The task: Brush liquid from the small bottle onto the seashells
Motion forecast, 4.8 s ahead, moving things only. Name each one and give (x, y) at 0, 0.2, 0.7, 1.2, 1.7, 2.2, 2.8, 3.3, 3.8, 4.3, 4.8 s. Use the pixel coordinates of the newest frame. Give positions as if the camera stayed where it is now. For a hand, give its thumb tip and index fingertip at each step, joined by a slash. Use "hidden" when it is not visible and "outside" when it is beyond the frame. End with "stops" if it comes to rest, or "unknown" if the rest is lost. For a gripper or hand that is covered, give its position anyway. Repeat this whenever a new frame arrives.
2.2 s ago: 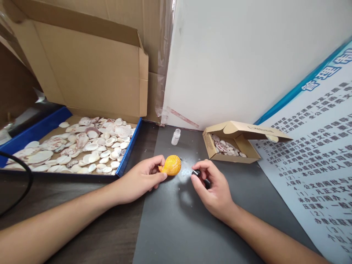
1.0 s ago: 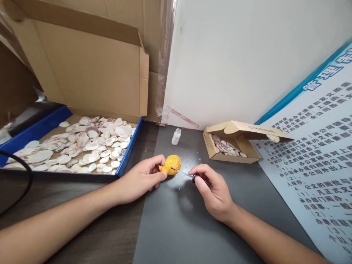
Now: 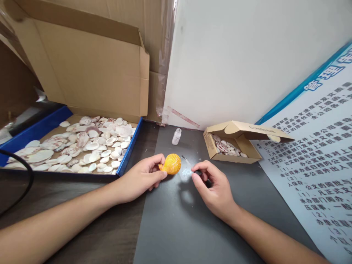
black bottle cap with brush: (198, 173) (195, 178) (194, 181) (193, 181) (194, 171) (194, 173) (194, 177) (194, 182) (194, 179) (195, 175) (195, 173)
right hand: (194, 175)/(191, 175) (192, 180)/(189, 177) (193, 180)/(186, 183) (192, 182)/(185, 185) (196, 170)/(190, 172) (194, 173)/(189, 174) (191, 178)/(186, 179) (190, 184)/(184, 183) (191, 181)/(185, 182) (194, 176)/(186, 177) (192, 175)/(187, 175)

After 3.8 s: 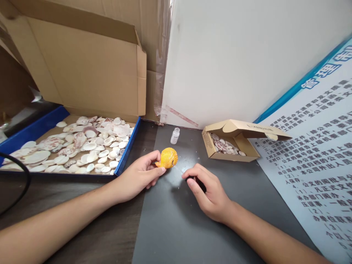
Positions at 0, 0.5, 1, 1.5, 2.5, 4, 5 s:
left hand: (169, 168)/(161, 169) (169, 168)/(162, 169) (169, 169)/(161, 170) (169, 169)/(161, 170) (168, 168)/(161, 169) (170, 170)/(170, 163) (171, 172)/(174, 165)
right hand: (190, 181)/(183, 181) (193, 175)/(185, 176) (191, 174)/(186, 174) (191, 175)/(186, 176) (188, 181)/(183, 177) (188, 181)/(187, 175) (190, 176)/(188, 172)

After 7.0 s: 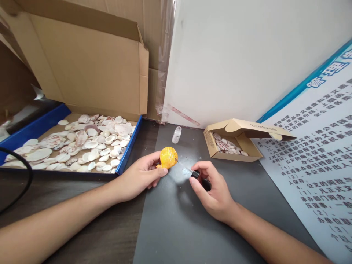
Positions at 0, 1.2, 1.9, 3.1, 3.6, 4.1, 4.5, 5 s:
left hand: (171, 169)/(174, 162) (172, 171)/(174, 165) (173, 171)/(175, 166) (173, 173)/(175, 169) (173, 173)/(175, 168) (172, 171)/(170, 172) (172, 171)/(175, 168) (172, 171)/(175, 167)

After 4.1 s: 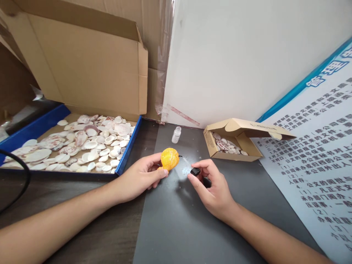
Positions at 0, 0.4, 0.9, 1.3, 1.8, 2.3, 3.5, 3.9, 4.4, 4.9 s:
black bottle cap with brush: (195, 172) (193, 179) (196, 173) (195, 175) (195, 174) (197, 173) (197, 175) (197, 176) (196, 179) (195, 179)
left hand: (171, 171)/(170, 172) (172, 171)/(175, 168) (172, 171)/(175, 167) (172, 170)/(174, 167) (173, 169)/(175, 164) (172, 171)/(172, 169) (171, 169)/(173, 165) stops
right hand: (190, 175)/(193, 169) (190, 184)/(187, 176) (191, 178)/(192, 171) (191, 180)/(190, 173) (191, 179)/(191, 172) (191, 177)/(193, 171) (192, 178)/(194, 173) (193, 179)/(193, 174) (193, 182)/(190, 176) (192, 183)/(190, 176)

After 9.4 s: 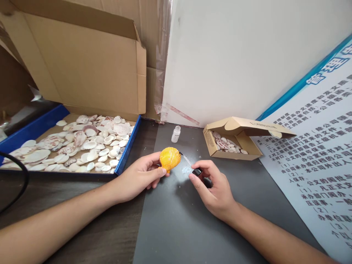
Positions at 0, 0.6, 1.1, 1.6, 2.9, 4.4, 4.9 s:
black bottle cap with brush: (197, 172) (196, 180) (198, 174) (196, 176) (197, 173) (198, 178) (199, 173)
right hand: (191, 176)/(191, 172) (190, 183)/(188, 179) (191, 177)/(191, 173) (192, 180)/(189, 175) (190, 176)/(192, 171) (192, 181)/(192, 176) (193, 175)/(193, 169)

